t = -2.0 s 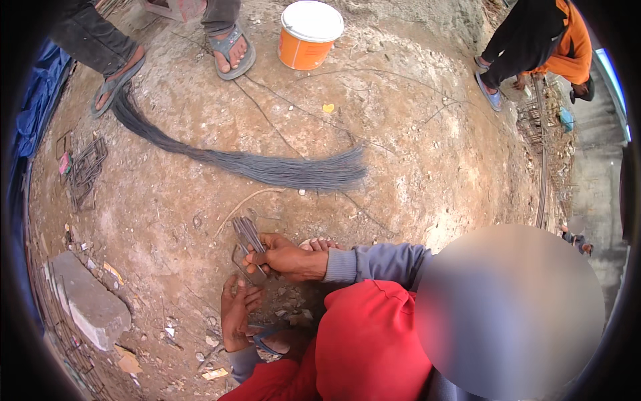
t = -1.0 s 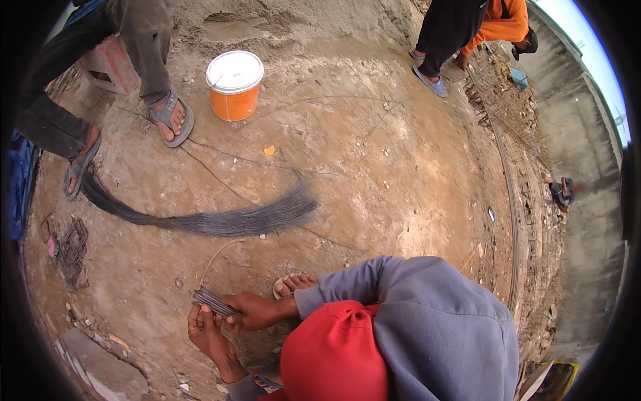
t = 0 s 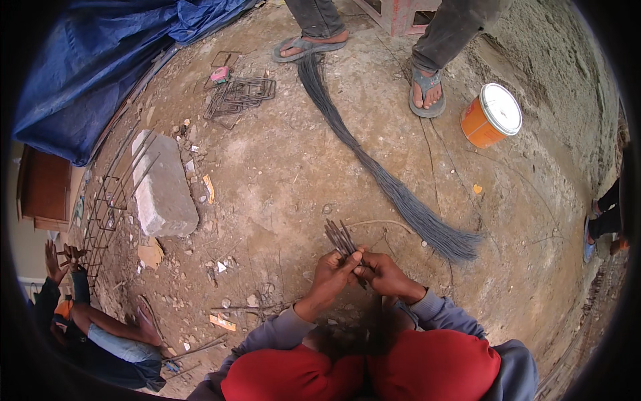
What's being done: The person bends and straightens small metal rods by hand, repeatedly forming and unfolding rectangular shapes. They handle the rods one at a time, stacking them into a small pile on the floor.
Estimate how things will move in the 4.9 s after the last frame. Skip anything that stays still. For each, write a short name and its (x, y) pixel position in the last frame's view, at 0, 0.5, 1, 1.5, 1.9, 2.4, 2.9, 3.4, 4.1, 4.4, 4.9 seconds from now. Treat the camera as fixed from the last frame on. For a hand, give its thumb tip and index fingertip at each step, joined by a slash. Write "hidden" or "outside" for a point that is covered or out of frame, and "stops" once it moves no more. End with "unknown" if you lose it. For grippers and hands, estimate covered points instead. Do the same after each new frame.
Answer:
thick stack of rectangular metal stirrups: (343, 242) (361, 259) (371, 254) (368, 253) (369, 250) (375, 244) (386, 235) (380, 239) (384, 240) (384, 243) (386, 246)
small bunch of rectangular metal stirrups: (252, 91) (252, 91) (256, 94) (269, 120) (288, 207) (302, 219) (356, 254) (287, 234) (330, 253) (310, 248) (320, 254)
left hand: (358, 255)/(364, 254) (267, 128)/(259, 115) (256, 110)/(251, 100) (258, 132)/(258, 135) (280, 218)/(291, 219) (290, 239)/(299, 239) (338, 282)/(342, 283) (291, 247)/(295, 248) (325, 272)/(326, 259) (321, 260)/(313, 244) (332, 265)/(323, 252)
right hand: (356, 271)/(351, 267) (368, 276)/(366, 281) (382, 269)/(381, 277) (380, 265)/(378, 272) (379, 259)/(377, 266) (377, 254)/(378, 261) (370, 254)/(381, 255) (385, 256)/(383, 256) (382, 252)/(378, 255) (385, 254)/(377, 252) (391, 255)/(385, 250)

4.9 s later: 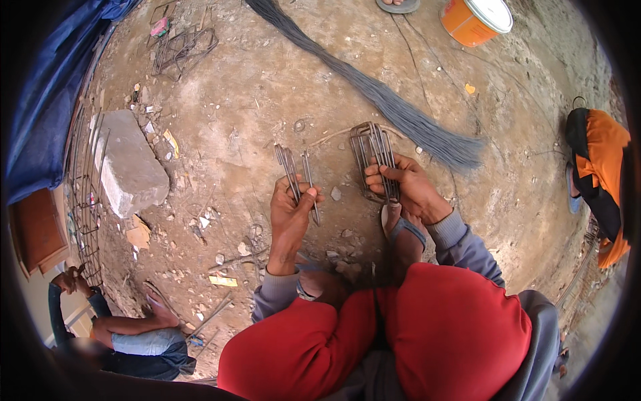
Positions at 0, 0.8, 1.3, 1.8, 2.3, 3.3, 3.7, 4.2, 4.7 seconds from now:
thick stack of rectangular metal stirrups: (375, 158) (376, 162) (369, 165) (362, 169) (366, 168) (363, 159) (370, 159) (371, 158) (363, 162)
small bunch of rectangular metal stirrups: (297, 178) (323, 182) (332, 175) (324, 175) (304, 188) (301, 181) (299, 186) (295, 184) (274, 181)
left hand: (315, 190)/(302, 176) (353, 198)/(324, 177) (363, 194)/(336, 170) (342, 194)/(330, 181) (304, 199)/(297, 188) (315, 197)/(312, 189) (316, 197)/(303, 186) (309, 199)/(297, 188) (277, 175)/(271, 178)
right hand: (383, 168)/(374, 163) (378, 175)/(370, 171) (370, 182)/(365, 184) (362, 187)/(359, 186) (365, 183)/(364, 187) (366, 179)/(365, 184) (372, 171)/(370, 177) (367, 179)/(368, 176) (364, 185)/(365, 179)

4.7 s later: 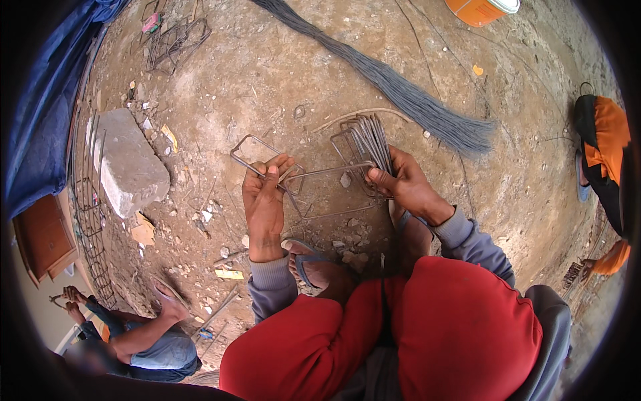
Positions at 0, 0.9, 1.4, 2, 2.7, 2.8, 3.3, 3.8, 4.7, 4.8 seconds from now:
small bunch of rectangular metal stirrups: (274, 170) (297, 177) (315, 158) (308, 157) (326, 175) (330, 176) (342, 160) hidden hidden hidden
left hand: (277, 165)/(271, 167) (297, 166)/(298, 159) (339, 155)/(338, 151) (307, 165)/(310, 159) (332, 186)/(331, 180) (336, 188)/(334, 181) (361, 190)/(352, 172) (361, 183)/(353, 161) stops
right hand: (370, 172)/(371, 166) (379, 156)/(377, 161) (362, 175)/(358, 171) (372, 162)/(370, 165) (367, 167)/(367, 169) (364, 165)/(365, 169) (354, 167)/(359, 174) (359, 164)/(361, 172) stops

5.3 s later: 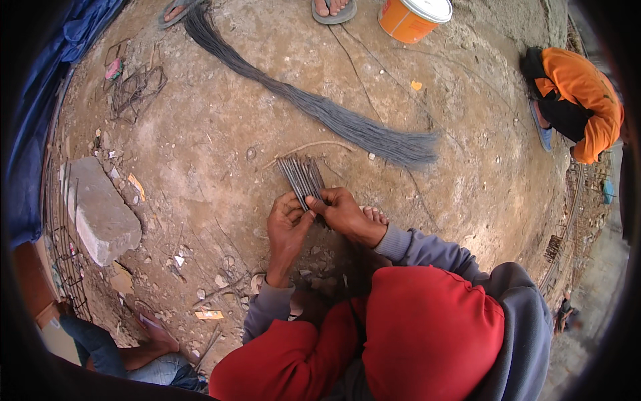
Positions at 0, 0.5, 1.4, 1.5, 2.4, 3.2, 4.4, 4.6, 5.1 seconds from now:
thick stack of rectangular metal stirrups: (302, 180) (305, 181) (308, 182) (309, 181) (317, 177) (314, 179) (313, 189) (308, 196) (292, 207)
left hand: (310, 211)/(300, 194) (314, 211)/(301, 193) (317, 215)/(303, 197) (317, 215)/(304, 198) (302, 213)/(291, 201) (312, 212)/(302, 198) (288, 193)/(276, 181) (296, 194)/(292, 178) (291, 206)/(290, 186)
right hand: (308, 201)/(313, 212) (312, 196)/(314, 208) (310, 200)/(312, 204) (310, 200)/(310, 203) (324, 190)/(318, 187) (310, 201)/(318, 199) (320, 203)/(317, 203) (319, 217)/(314, 215) (314, 224)/(302, 229)

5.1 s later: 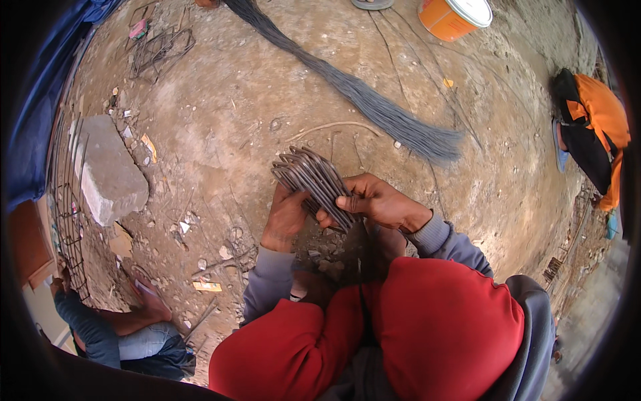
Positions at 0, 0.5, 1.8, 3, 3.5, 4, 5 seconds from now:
thick stack of rectangular metal stirrups: (314, 183) (315, 187) (326, 202) (298, 182) (297, 182) (296, 182) (288, 183)
a few rectangular metal stirrups: hidden hidden hidden (320, 169) (325, 171) (326, 173) (344, 148)
left hand: (312, 182)/(313, 162) (309, 192)/(318, 178) (310, 164)/(326, 167) (314, 182)/(322, 177) (310, 183)/(313, 178) (313, 185)/(310, 176) (308, 186)/(302, 180)
right hand: (337, 202)/(323, 206) (333, 198)/(316, 204) (333, 219)/(328, 223) (326, 196)/(330, 197) (327, 193)/(331, 190) (327, 197)/(332, 195) (350, 161)/(335, 147)

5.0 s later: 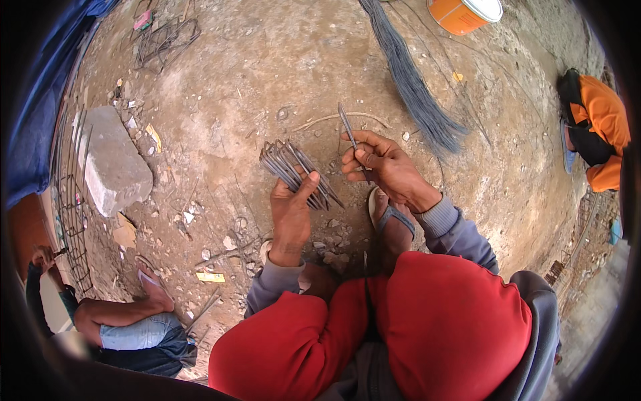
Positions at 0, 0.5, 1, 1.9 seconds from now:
thick stack of rectangular metal stirrups: (294, 172) (296, 171) (277, 175) (309, 171)
a few rectangular metal stirrups: (353, 138) (329, 157) (348, 142) (325, 159)
left hand: (314, 176)/(309, 170) (317, 174)/(312, 166) (282, 178)/(283, 169) (329, 183)/(325, 170)
right hand: (358, 152)/(343, 137) (332, 181)/(327, 165) (356, 153)/(349, 145) (325, 183)/(318, 167)

